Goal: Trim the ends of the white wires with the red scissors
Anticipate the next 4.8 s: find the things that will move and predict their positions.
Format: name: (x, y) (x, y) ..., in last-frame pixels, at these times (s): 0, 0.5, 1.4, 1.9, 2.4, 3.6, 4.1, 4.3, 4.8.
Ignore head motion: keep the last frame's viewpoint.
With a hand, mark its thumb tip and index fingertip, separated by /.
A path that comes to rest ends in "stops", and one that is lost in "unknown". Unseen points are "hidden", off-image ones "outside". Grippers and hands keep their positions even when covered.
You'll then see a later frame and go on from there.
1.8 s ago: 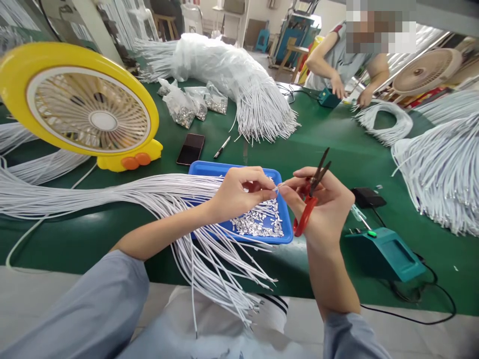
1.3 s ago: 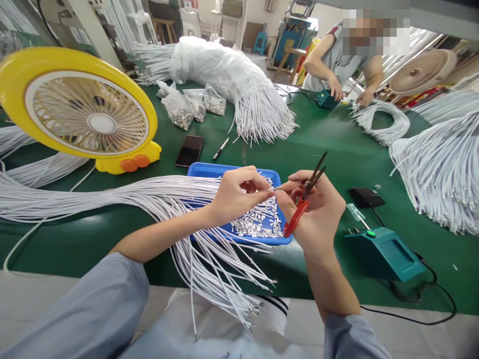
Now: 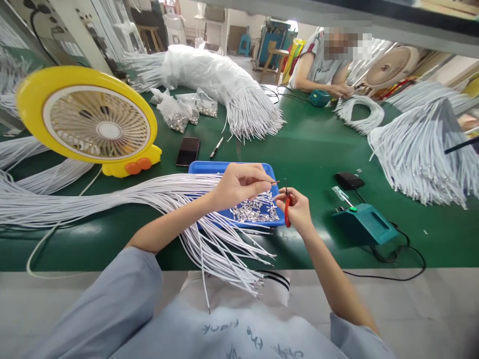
red-handled scissors: (287, 203) (296, 199) (349, 163) (347, 162) (345, 158) (290, 163) (296, 161) (295, 161) (290, 164)
white wire: (272, 183) (276, 225) hidden hidden hidden hidden hidden hidden hidden
white wire: hidden hidden hidden (241, 188) (263, 190) (261, 162) (260, 160) (261, 163) (262, 164)
left hand: (276, 187)/(274, 188) (279, 231)/(276, 230) (230, 197)/(231, 200) (230, 194)/(232, 197) (262, 194)/(256, 198) (264, 165)/(264, 167) (261, 159)/(265, 168) (264, 163)/(263, 171) (267, 169)/(263, 170)
right hand: (274, 198)/(278, 191) (284, 193)/(289, 189) (319, 151)/(326, 148) (324, 152)/(330, 145) (322, 150)/(329, 143) (263, 163)/(278, 154) (268, 159)/(281, 152) (266, 160)/(280, 154) (262, 166)/(276, 155)

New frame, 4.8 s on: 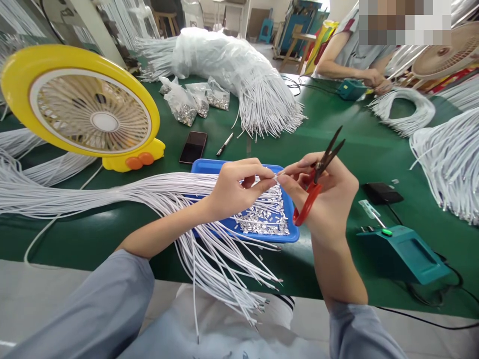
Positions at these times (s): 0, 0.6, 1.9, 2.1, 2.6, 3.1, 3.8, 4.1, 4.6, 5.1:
red-handled scissors: (314, 182) (316, 177) (281, 185) (282, 182) (322, 178) (312, 186) (300, 191) (323, 175) (318, 181) (317, 183)
white wire: (275, 177) (265, 161) (264, 170) (265, 167) (275, 169) (279, 174) (273, 176) (275, 172) (281, 175) (278, 176)
left hand: (281, 184)/(275, 184) (268, 164)/(267, 168) (265, 167)/(272, 176) (267, 164)/(270, 174) (275, 172)/(277, 176) (282, 182)/(280, 181) (279, 177)/(266, 181) (278, 173)/(272, 184) (282, 177)/(273, 196) (277, 180)/(273, 183)
right hand: (274, 179)/(296, 168) (286, 169)/(297, 154) (263, 185)/(260, 167) (267, 182)/(264, 165) (287, 171)/(298, 156) (279, 181)/(293, 171) (276, 181)/(288, 176) (289, 168)/(305, 163) (279, 177)/(298, 172) (278, 181)/(297, 171)

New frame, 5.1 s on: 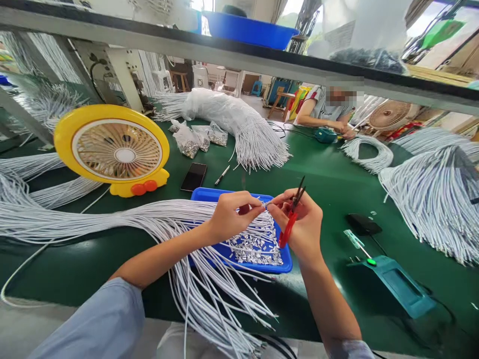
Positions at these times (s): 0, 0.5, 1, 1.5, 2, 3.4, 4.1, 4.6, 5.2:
red-handled scissors: (293, 211) (274, 201) (288, 199) (308, 198) (321, 203) (322, 206) (333, 198) (327, 207) (305, 222)
white wire: (265, 205) (259, 202) (272, 219) (284, 273) hidden hidden hidden hidden hidden
white wire: hidden hidden hidden hidden hidden (249, 208) (252, 181) (287, 267) (269, 214)
left hand: (265, 209)/(262, 211) (258, 206)/(260, 205) (266, 227)/(273, 223) (284, 278)/(277, 269) (249, 231)/(248, 232) (248, 216)/(245, 211) (252, 182)/(248, 188) (285, 271)/(286, 271) (268, 218)/(269, 222)
right hand: (265, 209)/(279, 202) (273, 206)/(269, 201) (276, 194)/(278, 194) (290, 190)/(293, 188) (302, 191)/(305, 190) (303, 194)/(307, 192) (309, 185)/(317, 183) (297, 195)/(309, 190) (267, 219)/(285, 207)

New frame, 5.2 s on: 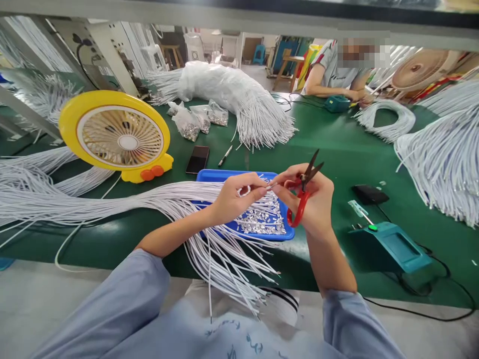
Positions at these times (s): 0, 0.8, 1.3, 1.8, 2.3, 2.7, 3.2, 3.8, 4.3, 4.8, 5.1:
red-handled scissors: (303, 189) (296, 186) (304, 183) (304, 185) (311, 181) (306, 195) (297, 196) (298, 193) (297, 194) (292, 197) (295, 192)
white wire: (269, 185) (265, 186) (261, 183) (263, 182) (266, 182) (265, 185) (262, 184) (262, 181) (261, 179) (261, 179) (258, 175)
left hand: (268, 189)/(269, 193) (268, 193)/(267, 192) (262, 183)/(268, 188) (265, 185)/(266, 191) (268, 187)/(267, 194) (269, 192)/(265, 192) (270, 192)/(259, 189) (267, 183)/(265, 188) (265, 183)/(262, 182) (268, 185)/(262, 185) (264, 179)/(260, 182)
right hand: (267, 190)/(284, 177) (265, 186)/(280, 177) (274, 177)/(286, 172) (271, 177)/(287, 175) (279, 176)/(293, 172) (276, 185)/(286, 181) (270, 189)/(277, 185) (273, 185)/(279, 180) (275, 185)/(277, 180) (268, 187)/(273, 181) (273, 183)/(276, 173)

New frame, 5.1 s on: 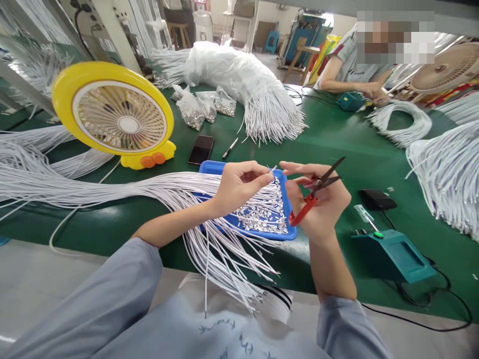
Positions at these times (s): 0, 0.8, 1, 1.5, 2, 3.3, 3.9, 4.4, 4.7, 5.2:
red-handled scissors: (313, 194) (280, 188) (280, 187) (283, 188) (309, 182) (306, 188) (313, 183) (298, 185) (304, 181) (290, 212)
white wire: (272, 172) (266, 174) (267, 175) (270, 173) (277, 176) (278, 180) (275, 176) (274, 178) (278, 179) (288, 220)
left hand: (278, 177)/(273, 180) (272, 176)/(277, 176) (272, 178)/(275, 177) (274, 176)/(271, 177) (282, 190)/(278, 183) (283, 185)/(278, 188) (281, 184)/(272, 181) (278, 180)/(268, 182) (278, 186)/(274, 188) (289, 223)/(285, 229)
right hand: (287, 182)/(293, 171) (271, 187)/(266, 170) (271, 187)/(265, 171) (271, 190)/(265, 177) (280, 175)/(289, 162) (283, 181)/(295, 175) (289, 173)/(297, 168) (274, 181)/(285, 173) (282, 178)/(291, 169) (287, 210)/(287, 207)

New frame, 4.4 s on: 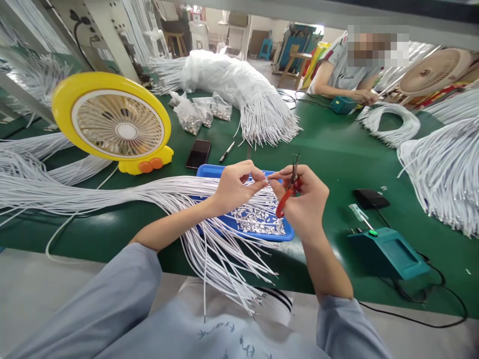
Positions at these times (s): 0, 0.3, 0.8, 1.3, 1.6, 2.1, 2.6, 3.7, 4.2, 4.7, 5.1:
red-handled scissors: (290, 185) (296, 181) (286, 213) (311, 174) (348, 175) (352, 176) (324, 171) (299, 175) (283, 176) (277, 178) (271, 181)
white wire: (268, 179) (271, 181) (281, 219) (283, 260) hidden hidden hidden hidden hidden hidden hidden
white wire: hidden hidden hidden hidden hidden (254, 201) (274, 188) (262, 166) (257, 160) (260, 162) (257, 166)
left hand: (271, 181)/(263, 183) (272, 187)/(268, 189) (282, 222)/(279, 228) (276, 277)/(268, 273) (241, 204)/(244, 207) (248, 206)/(249, 207) (276, 190)/(273, 195) (263, 169)/(264, 171) (263, 159)/(263, 168) (264, 163)/(262, 169) (263, 166)/(262, 173)
right hand: (268, 182)/(277, 175) (275, 179)/(284, 170) (283, 211)/(283, 208) (291, 167)/(299, 164) (316, 163)/(327, 162) (321, 163)/(331, 163) (296, 164)/(309, 159) (273, 171)/(285, 164) (265, 173)/(269, 155) (258, 182)/(264, 167) (254, 187)/(260, 173)

